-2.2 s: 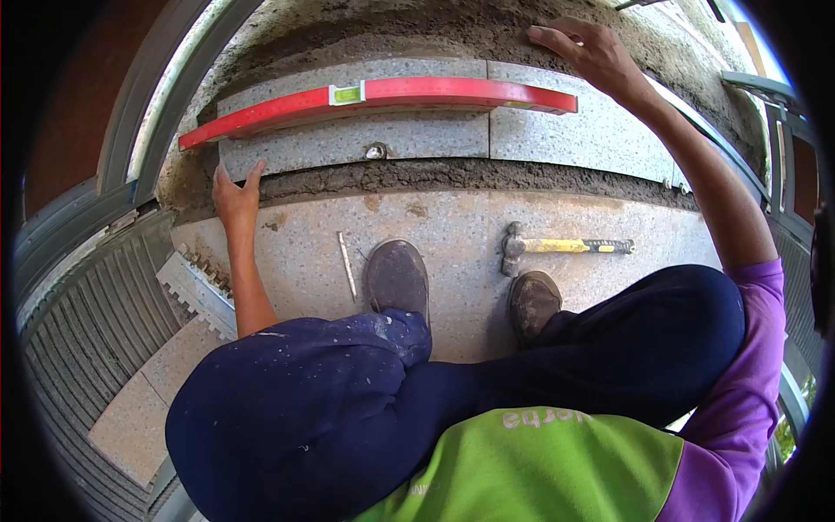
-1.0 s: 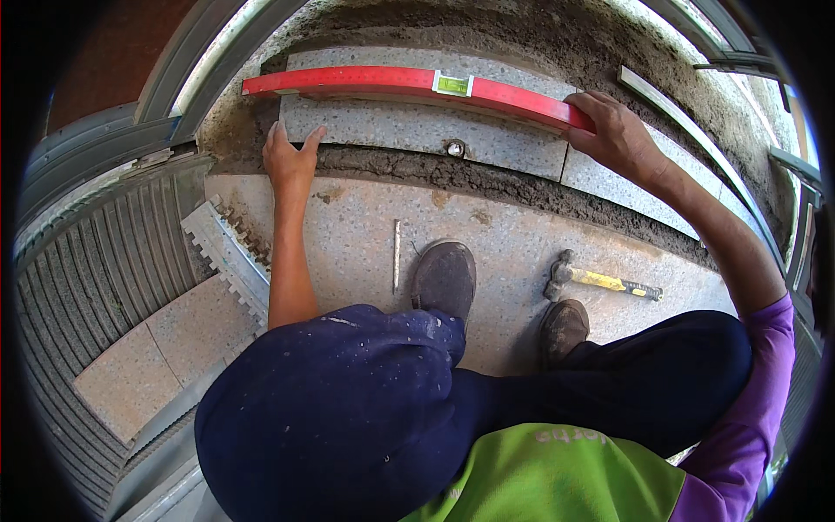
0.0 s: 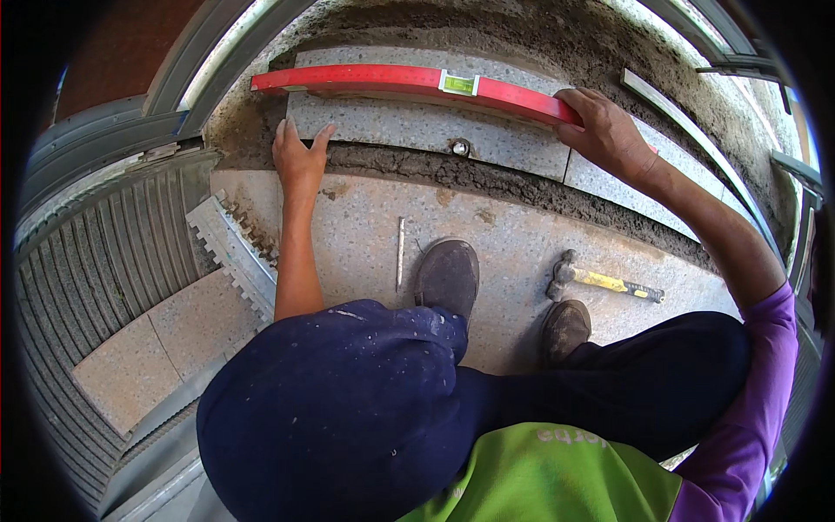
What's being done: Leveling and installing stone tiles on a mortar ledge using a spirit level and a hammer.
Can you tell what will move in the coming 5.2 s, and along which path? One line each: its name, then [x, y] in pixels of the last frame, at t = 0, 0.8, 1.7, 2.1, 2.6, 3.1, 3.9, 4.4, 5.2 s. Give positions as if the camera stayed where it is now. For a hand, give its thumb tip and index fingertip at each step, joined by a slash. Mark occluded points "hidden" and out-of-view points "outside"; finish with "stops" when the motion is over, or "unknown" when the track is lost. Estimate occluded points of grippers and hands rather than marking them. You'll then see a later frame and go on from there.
left hand: [331, 127]/[289, 117] [331, 127]/[288, 116] [331, 127]/[288, 117] [331, 127]/[288, 116] [332, 127]/[288, 117] [329, 126]/[293, 115] [290, 148]/[274, 141] [388, 141]/[368, 115] [389, 140]/[370, 116]
right hand: [569, 125]/[568, 108] [569, 120]/[572, 110] [570, 121]/[574, 110] [570, 120]/[574, 110] [570, 120]/[574, 112] [557, 123]/[563, 95] [575, 110]/[587, 88] [552, 118]/[564, 97] [553, 115]/[549, 95]

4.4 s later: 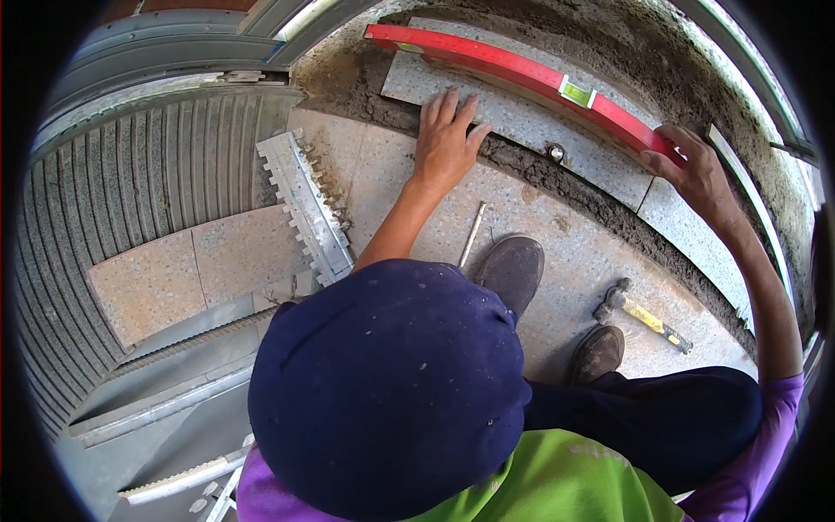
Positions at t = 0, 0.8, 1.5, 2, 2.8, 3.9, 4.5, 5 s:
red spirit level: [575, 94] [579, 96] [578, 95] [581, 97] [721, 174] [718, 205] [726, 215] [726, 215]
yellow-handled hammer: [645, 317] [645, 317] [645, 317] [645, 317] [645, 317] [645, 317] [646, 320] [665, 289]
left hand: [488, 127]/[475, 97] [489, 126]/[475, 97] [481, 117]/[436, 79] [481, 118]/[438, 80] [530, 103]/[542, 56] [482, 88]/[503, 58] [482, 87]/[506, 59] [489, 84]/[512, 56]
right hand: [649, 153]/[660, 136] [648, 150]/[648, 131] [645, 148]/[649, 139] [644, 148]/[648, 140] [733, 228]/[741, 230] [725, 254]/[730, 246] [653, 331]/[662, 309] [679, 302]/[676, 290]

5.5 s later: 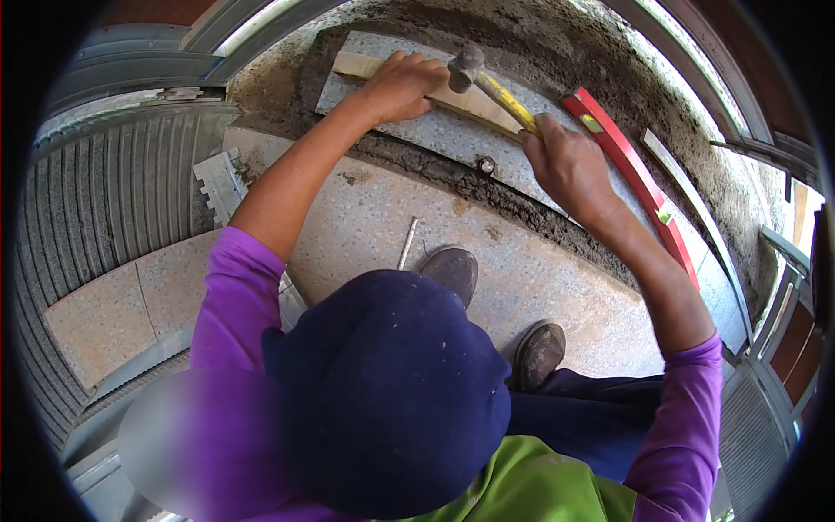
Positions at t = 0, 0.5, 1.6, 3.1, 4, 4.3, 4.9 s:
yellow-handled hammer: [517, 110] [491, 119] [445, 101] [441, 99] [444, 102] [428, 92] [461, 105]
left hand: [420, 101]/[440, 81] [425, 102]/[439, 72] [386, 95]/[398, 56] [377, 91]/[388, 60] stops
right hand: [528, 139]/[541, 134] [508, 144]/[522, 142] [460, 124]/[476, 124] [457, 128]/[474, 126] [457, 128]/[472, 126] [448, 123]/[465, 124] [471, 132]/[488, 131]

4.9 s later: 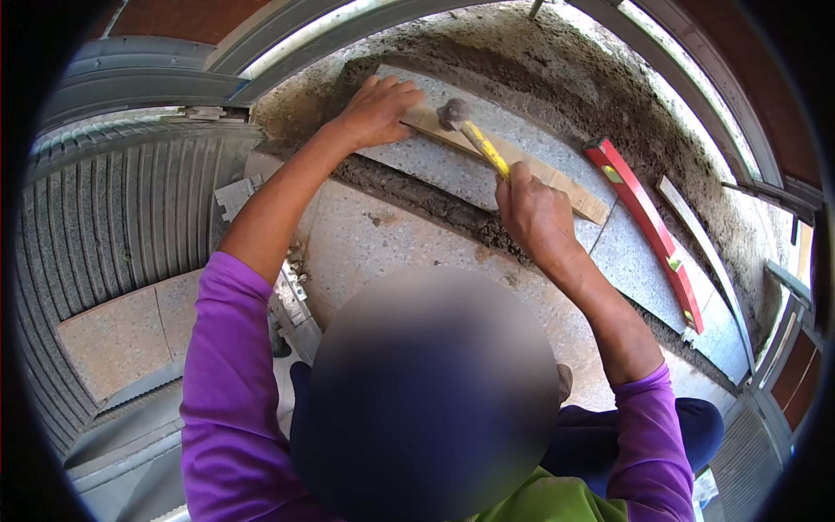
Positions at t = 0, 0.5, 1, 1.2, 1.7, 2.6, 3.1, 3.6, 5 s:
wooden plank: [498, 151] [499, 150] [498, 148] [506, 154] [503, 146] [492, 147] [477, 153] [502, 171] [502, 171]
yellow-handled hammer: [494, 159] [467, 145] [548, 169] [552, 189] [541, 192] [551, 190] [612, 366] stops
left hand: [402, 131]/[420, 98] [411, 127]/[420, 94] [425, 137]/[438, 103] [444, 140]/[460, 109] [451, 145]/[467, 113] [447, 140]/[461, 112] [431, 151]/[443, 121] [554, 187]/[556, 163] [571, 234]/[605, 194]
right hand: [500, 183]/[516, 182] [479, 165]/[491, 166] [548, 195]/[564, 196] [550, 209]/[565, 211] [539, 212]/[548, 216] [550, 211]/[559, 211] [607, 377]/[609, 384] [666, 268]/[687, 249] [643, 331]/[655, 324]

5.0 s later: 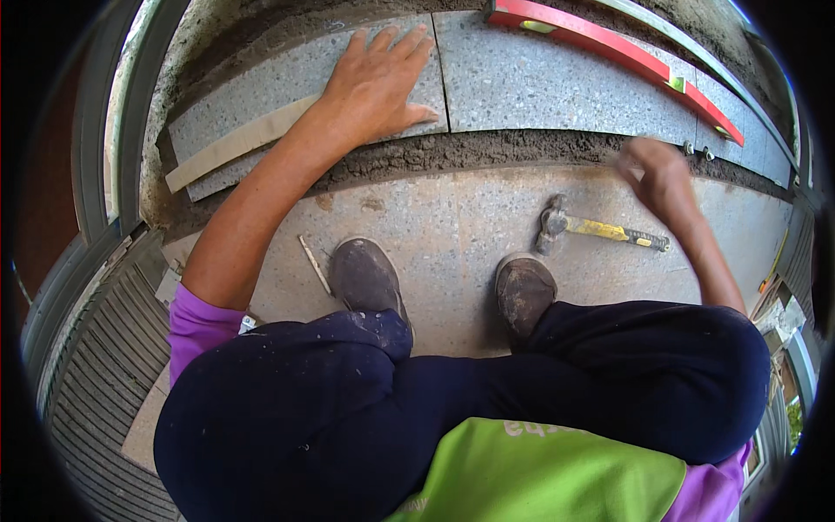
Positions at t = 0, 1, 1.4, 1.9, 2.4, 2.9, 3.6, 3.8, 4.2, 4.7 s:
wooden plank: [277, 124] [277, 124] [280, 111] [286, 99] [287, 102] [289, 100] [289, 102] stops
yellow-handled hammer: [598, 230] [590, 237] [590, 208] [466, 113] [402, 83] [398, 76] stops
left hand: [423, 107]/[425, 37] [423, 127]/[406, 34] [299, 127]/[282, 99] [295, 117]/[289, 80] [292, 123]/[295, 83] [293, 123]/[295, 87] [291, 126]/[294, 83] [291, 127]/[295, 85] [279, 124]/[279, 85] [272, 133]/[275, 91]
right hand: [619, 166]/[631, 148] [600, 252]/[600, 237] [596, 226]/[594, 211] [487, 136]/[475, 106] [437, 112]/[409, 69] [435, 110]/[406, 64] stops

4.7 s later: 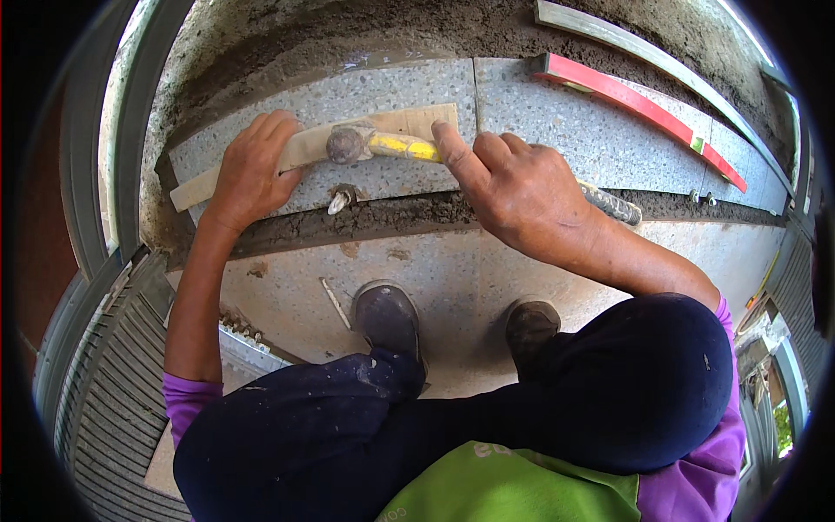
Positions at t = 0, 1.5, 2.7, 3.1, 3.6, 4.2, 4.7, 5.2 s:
yellow-handled hammer: [446, 154] [429, 157] [474, 247] [461, 225] [434, 145] [419, 173] [347, 162] [374, 170]
left hand: [291, 171]/[295, 125] [297, 168]/[295, 133] [291, 157]/[291, 114] [293, 154]/[290, 112] [299, 159]/[297, 119] [303, 162]/[295, 115] [278, 169]/[262, 142] [276, 170]/[262, 142]
right hand: [477, 177]/[448, 127] [465, 183]/[428, 128] [506, 253]/[466, 217] [493, 234]/[449, 198] [460, 167]/[433, 118] [451, 195]/[425, 161] [371, 179]/[343, 140] [397, 190]/[373, 162]

